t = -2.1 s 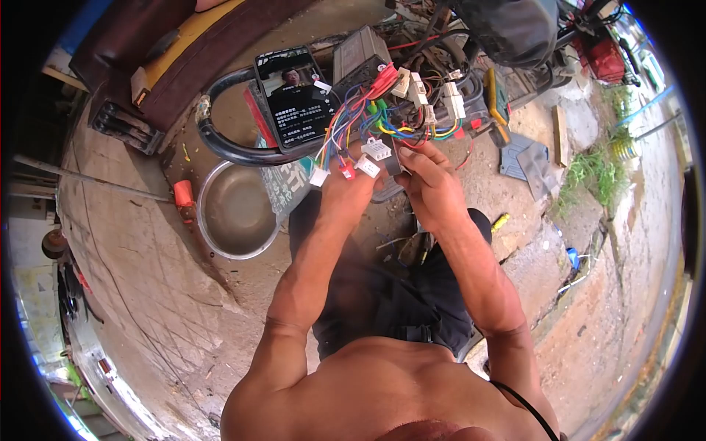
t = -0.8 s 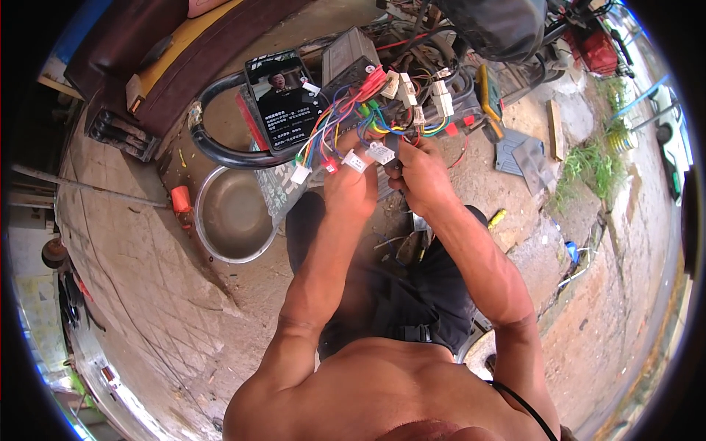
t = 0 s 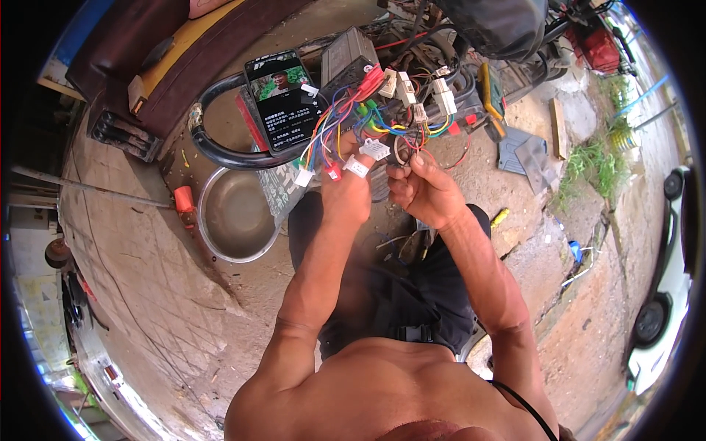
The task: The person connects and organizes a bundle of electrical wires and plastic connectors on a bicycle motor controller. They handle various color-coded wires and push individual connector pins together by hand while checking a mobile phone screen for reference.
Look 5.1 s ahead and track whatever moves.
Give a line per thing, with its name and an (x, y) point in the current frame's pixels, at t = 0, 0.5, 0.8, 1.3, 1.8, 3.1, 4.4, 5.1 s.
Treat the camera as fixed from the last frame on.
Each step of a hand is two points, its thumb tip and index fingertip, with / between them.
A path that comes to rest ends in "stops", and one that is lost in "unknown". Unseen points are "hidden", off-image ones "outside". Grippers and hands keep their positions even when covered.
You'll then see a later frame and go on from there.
roll of black electrical tape: (402, 155) (406, 166) (404, 170) (398, 178) (410, 181) (397, 178) (393, 177) (398, 169)
left hand: (370, 144)/(371, 129) (385, 151)/(388, 143) (394, 160)/(394, 157) (389, 160)/(390, 164) (385, 163)/(385, 166) (374, 159)/(379, 147) (374, 157)/(375, 153) (372, 157)/(377, 145)
right hand: (419, 158)/(400, 157) (417, 167)/(405, 163) (418, 167)/(400, 153) (404, 170)/(395, 161) (418, 172)/(402, 162) (393, 151)/(385, 149) (396, 165)/(387, 167) (415, 154)/(391, 159)

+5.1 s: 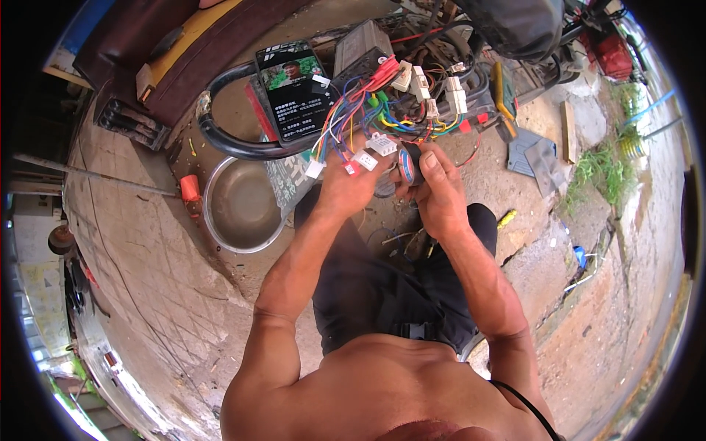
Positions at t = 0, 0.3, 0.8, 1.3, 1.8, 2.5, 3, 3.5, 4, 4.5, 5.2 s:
left hand: (384, 151)/(389, 140) (385, 152)/(393, 134) (393, 138)/(394, 126) (405, 159)/(402, 128) (376, 132)/(387, 127) (371, 131)/(375, 121) (395, 143)/(387, 124) (389, 141)/(390, 127) (388, 144)/(386, 141) (394, 146)/(391, 146) (393, 148)/(392, 150)
right hand: (428, 150)/(403, 155) (420, 143)/(403, 151) (409, 141)/(402, 153) (412, 135)/(408, 155) (420, 153)/(411, 154) (409, 153)/(410, 154) (406, 146)/(413, 161) (409, 163)/(416, 160) (405, 160)/(403, 154) (406, 156)/(408, 158) (406, 156)/(408, 160)

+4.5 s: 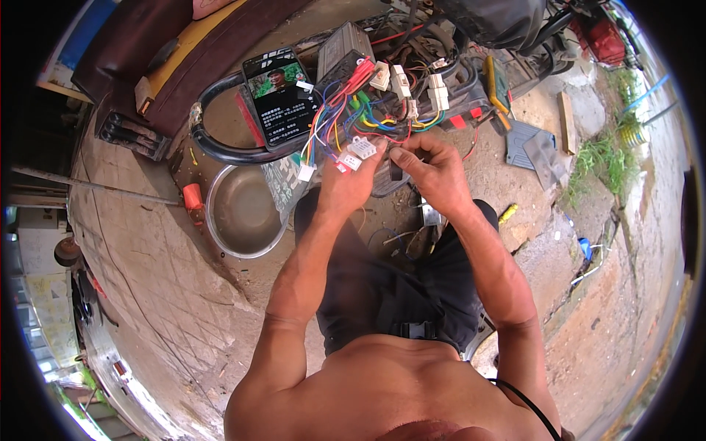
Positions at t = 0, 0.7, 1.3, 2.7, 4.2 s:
left hand: (383, 145)/(381, 145) (382, 147)/(383, 149) (377, 151)/(379, 147) (383, 175)/(386, 163) (378, 150)/(384, 145)
right hand: (394, 154)/(397, 156) (394, 154)/(397, 158) (392, 158)/(394, 152) (391, 148)/(391, 162) (389, 147)/(379, 155)

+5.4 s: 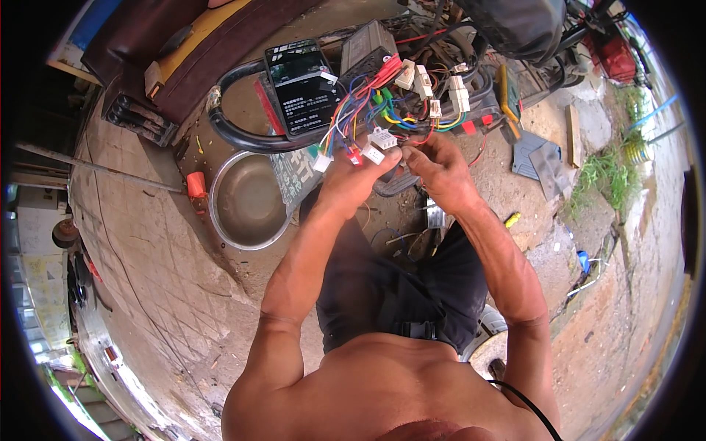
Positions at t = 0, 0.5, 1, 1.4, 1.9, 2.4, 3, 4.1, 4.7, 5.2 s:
bundle of colored wires with plastic connectors: (386, 110) (385, 114) (379, 111) (402, 112) (410, 97) (394, 118) (364, 144) (416, 147) (403, 141) (403, 141)
left hand: (394, 153)/(395, 142) (382, 163)/(388, 156) (388, 161)/(391, 156) (408, 149)/(404, 155) (431, 170)/(415, 152) (477, 242)/(465, 243) (292, 414)/(305, 415) outside outside (294, 436)/outside
right hand: (403, 150)/(398, 149) (400, 151)/(397, 148) (395, 152)/(391, 148) (425, 130)/(423, 130) (420, 125)/(416, 113) (390, 138)/(389, 136) (351, 154)/(352, 163) (441, 152)/(448, 162) (431, 161)/(436, 166) (467, 215)/(469, 224)

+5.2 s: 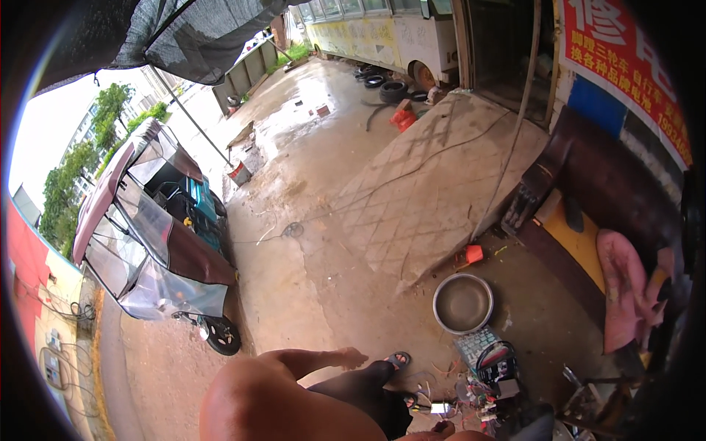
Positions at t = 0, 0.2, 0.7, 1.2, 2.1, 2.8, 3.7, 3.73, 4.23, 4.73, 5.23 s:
roll of black electrical tape: hidden hidden hidden hidden hidden (487, 384) hidden hidden hidden (451, 405) (465, 396)
bundle of colored wires with plastic connectors: (477, 397) (477, 397) (477, 397) (477, 397) (477, 397) (488, 392) (489, 392) stops
left hand: (368, 358)/(362, 366) (368, 360)/(360, 369) (364, 358)/(358, 364) (379, 358)/(369, 366) (430, 386)/(424, 385) (485, 393)/(490, 391) (500, 383)/(501, 380) (500, 383)/(501, 380) (498, 384)/(500, 382) (451, 410)/(459, 409) (466, 402)/(469, 400)
right hand: (440, 422)/(436, 423) (442, 427)/(435, 429) (434, 427)/(431, 430) (424, 437)/(423, 434) (470, 411)/(476, 412) (472, 406)/(474, 408) (475, 411)/(475, 412) (475, 410)/(475, 411) (477, 408)/(479, 407) stops

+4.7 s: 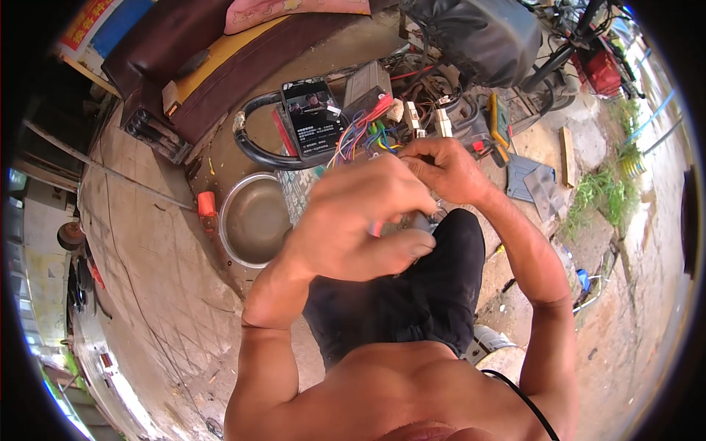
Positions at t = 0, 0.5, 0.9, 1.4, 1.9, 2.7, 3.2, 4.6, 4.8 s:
roll of black electrical tape: (402, 227) (388, 191) (393, 181) (396, 182) (396, 184) (395, 184) (397, 187) (386, 195) (387, 195)
left hand: (422, 221)/(419, 195) (404, 186)/(401, 178) (408, 195)/(398, 166) (410, 199)/(394, 160) (407, 204)/(394, 163) (406, 201)/(388, 161) (408, 206)/(393, 166) (382, 191)/(390, 188) (382, 189)/(391, 186)
right hand: (406, 162)/(405, 162) (413, 153)/(408, 159) (413, 162)/(405, 162) (417, 175)/(408, 162) (417, 178)/(407, 165) (413, 178)/(407, 165) (414, 177)/(408, 161) (417, 189)/(406, 162) (415, 179)/(408, 162)

